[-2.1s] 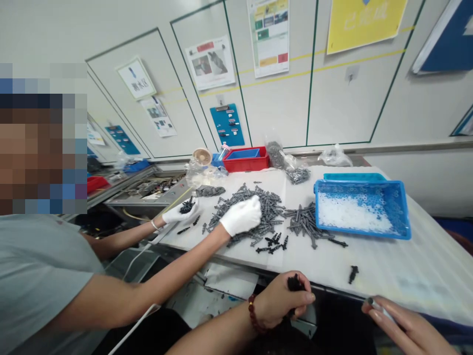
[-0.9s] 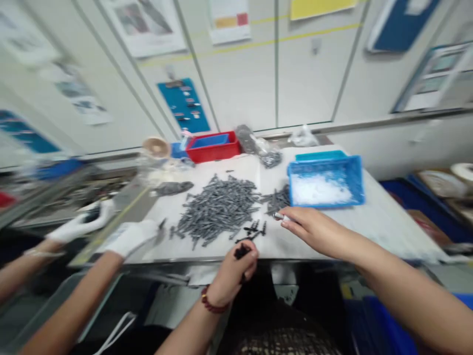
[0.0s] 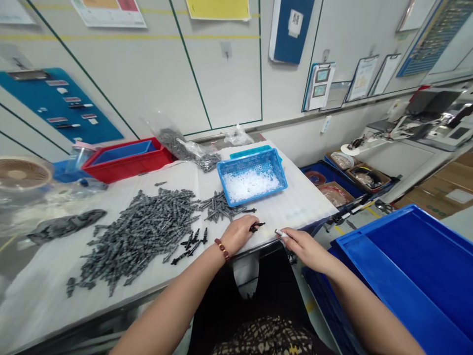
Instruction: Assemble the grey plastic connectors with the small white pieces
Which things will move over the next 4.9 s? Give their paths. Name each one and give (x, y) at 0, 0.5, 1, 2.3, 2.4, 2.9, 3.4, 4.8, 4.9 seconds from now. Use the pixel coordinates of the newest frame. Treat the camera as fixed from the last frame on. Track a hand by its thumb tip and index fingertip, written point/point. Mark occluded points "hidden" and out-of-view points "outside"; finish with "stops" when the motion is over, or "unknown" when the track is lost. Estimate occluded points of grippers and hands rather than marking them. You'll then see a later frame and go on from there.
small metal insertion tool: (281, 234) (268, 239) (257, 248) (252, 257) (252, 257) (257, 259) (260, 257) stops
bunch of black plastic connectors: (253, 229) (233, 244) (233, 256) (228, 263) (228, 263) (229, 265) (232, 264) (238, 254) (240, 253)
black plastic connector: (259, 225) (245, 238) (241, 249) (238, 260) (238, 259) (241, 261) (243, 260) hidden hidden
left hand: (255, 227)/(259, 227) (242, 238)/(246, 238) (244, 251)/(247, 251) (230, 263)/(235, 260) (232, 264)/(237, 261) (239, 265)/(244, 262) (242, 262)/(249, 259) (249, 242)/(253, 247) (253, 241)/(255, 248)
right hand: (282, 236)/(276, 241) (269, 241)/(270, 247) (259, 251)/(261, 254) (257, 260)/(259, 265) (257, 260)/(260, 265) (254, 261)/(264, 262) (254, 259)/(266, 261) (258, 252)/(258, 258) (257, 254)/(257, 258)

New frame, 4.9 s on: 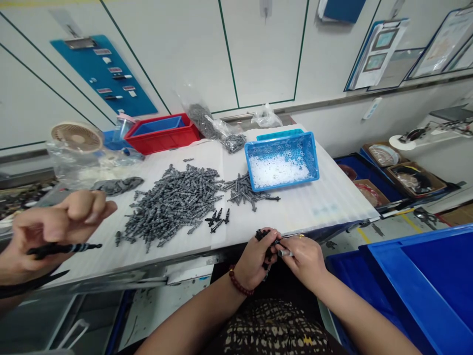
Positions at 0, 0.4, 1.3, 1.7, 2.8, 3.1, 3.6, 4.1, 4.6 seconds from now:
small metal insertion tool: (285, 250) (306, 240) (300, 233) (295, 237) (294, 240) (295, 241) (296, 243) (289, 241) (289, 242)
bunch of black plastic connectors: (263, 240) (261, 211) (264, 217) (265, 221) (267, 233) (267, 234) (269, 238) (265, 235) (264, 236)
black plastic connector: (273, 199) (273, 199) (280, 222) (281, 225) (284, 234) (284, 236) hidden hidden hidden
left hand: (278, 231)/(279, 238) (276, 212)/(270, 212) (273, 218)/(273, 217) unknown
right hand: (281, 245)/(280, 248) (302, 242)/(297, 238) (302, 237)/(293, 237) (298, 241)/(290, 243) (298, 243)/(290, 246) (296, 244)/(294, 250) (291, 243)/(299, 252) (296, 247)/(282, 242) (295, 245)/(291, 251)

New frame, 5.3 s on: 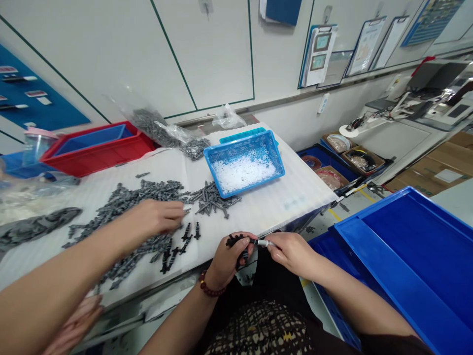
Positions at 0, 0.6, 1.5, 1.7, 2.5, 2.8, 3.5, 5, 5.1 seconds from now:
small metal insertion tool: (263, 243) (265, 243) (262, 247) (264, 248) (267, 241) (261, 244) (255, 223) hidden hidden
bunch of black plastic connectors: (236, 244) (238, 245) (233, 249) (234, 249) (227, 251) (219, 253) (155, 313) hidden hidden
left hand: (249, 236)/(254, 240) (250, 238)/(259, 238) (246, 243)/(253, 245) (247, 244)/(255, 245) (238, 242)/(244, 243) (231, 242)/(238, 243) (158, 291)/(169, 294) unknown
right hand: (270, 245)/(271, 254) (269, 245)/(270, 254) (263, 248)/(269, 257) (261, 249)/(270, 257) (259, 245)/(265, 248) (251, 248)/(246, 243) (241, 232)/(244, 228) unknown

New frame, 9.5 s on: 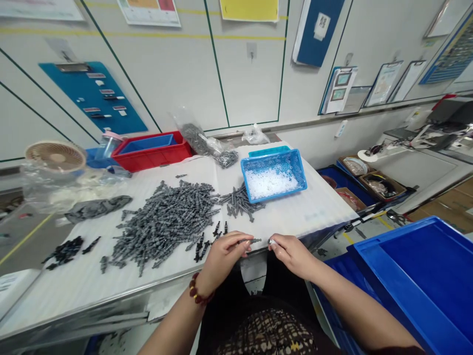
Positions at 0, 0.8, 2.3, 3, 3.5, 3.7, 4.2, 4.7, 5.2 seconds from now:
small metal insertion tool: (273, 243) (263, 260) (277, 245) (268, 254) (266, 260) (266, 259) (267, 258) (274, 247) (280, 242)
grey plastic connector: (252, 242) (253, 261) hidden (245, 262) (246, 266) (245, 266) (245, 267) (225, 235) (234, 247)
grey plastic connector: hidden hidden hidden (260, 254) (259, 260) (257, 259) (259, 259) (236, 231) hidden
left hand: (247, 241)/(253, 239) (255, 263)/(259, 260) (248, 221)/(254, 220) (256, 255)/(258, 258) (257, 261)/(263, 262) (258, 261)/(265, 259) (257, 260)/(264, 259) (242, 230)/(244, 231) (240, 210)/(244, 210)
right hand: (271, 245)/(273, 254) (261, 263)/(266, 265) (275, 246)/(275, 254) (270, 257)/(270, 262) (265, 261)/(269, 267) (270, 262)/(265, 267) (264, 260)/(272, 267) (272, 249)/(273, 257) (281, 245)/(276, 250)

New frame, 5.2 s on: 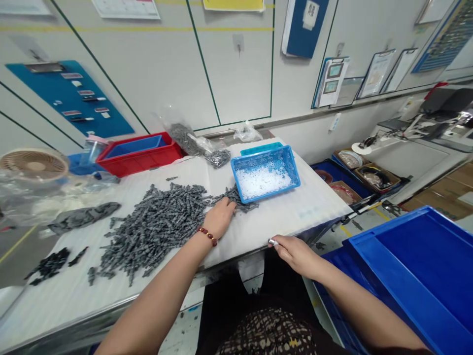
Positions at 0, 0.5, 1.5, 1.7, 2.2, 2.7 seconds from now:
small metal insertion tool: (273, 242) (263, 254) (259, 263) (259, 263) (263, 261) (268, 247)
grey plastic connector: (226, 250) (237, 263) (235, 272) (234, 272) (236, 274) (202, 232)
grey plastic connector: hidden (253, 255) (249, 264) (249, 264) (251, 264) hidden
left hand: (233, 211)/(237, 211) (248, 258)/(250, 260) (249, 265)/(257, 263) (248, 264)/(257, 263) (247, 267)/(256, 264) (220, 222)/(222, 235)
right hand: (275, 245)/(270, 250) (266, 257)/(267, 261) (265, 267)/(259, 271) (265, 267)/(262, 273) (257, 264)/(267, 268) (267, 251)/(267, 256)

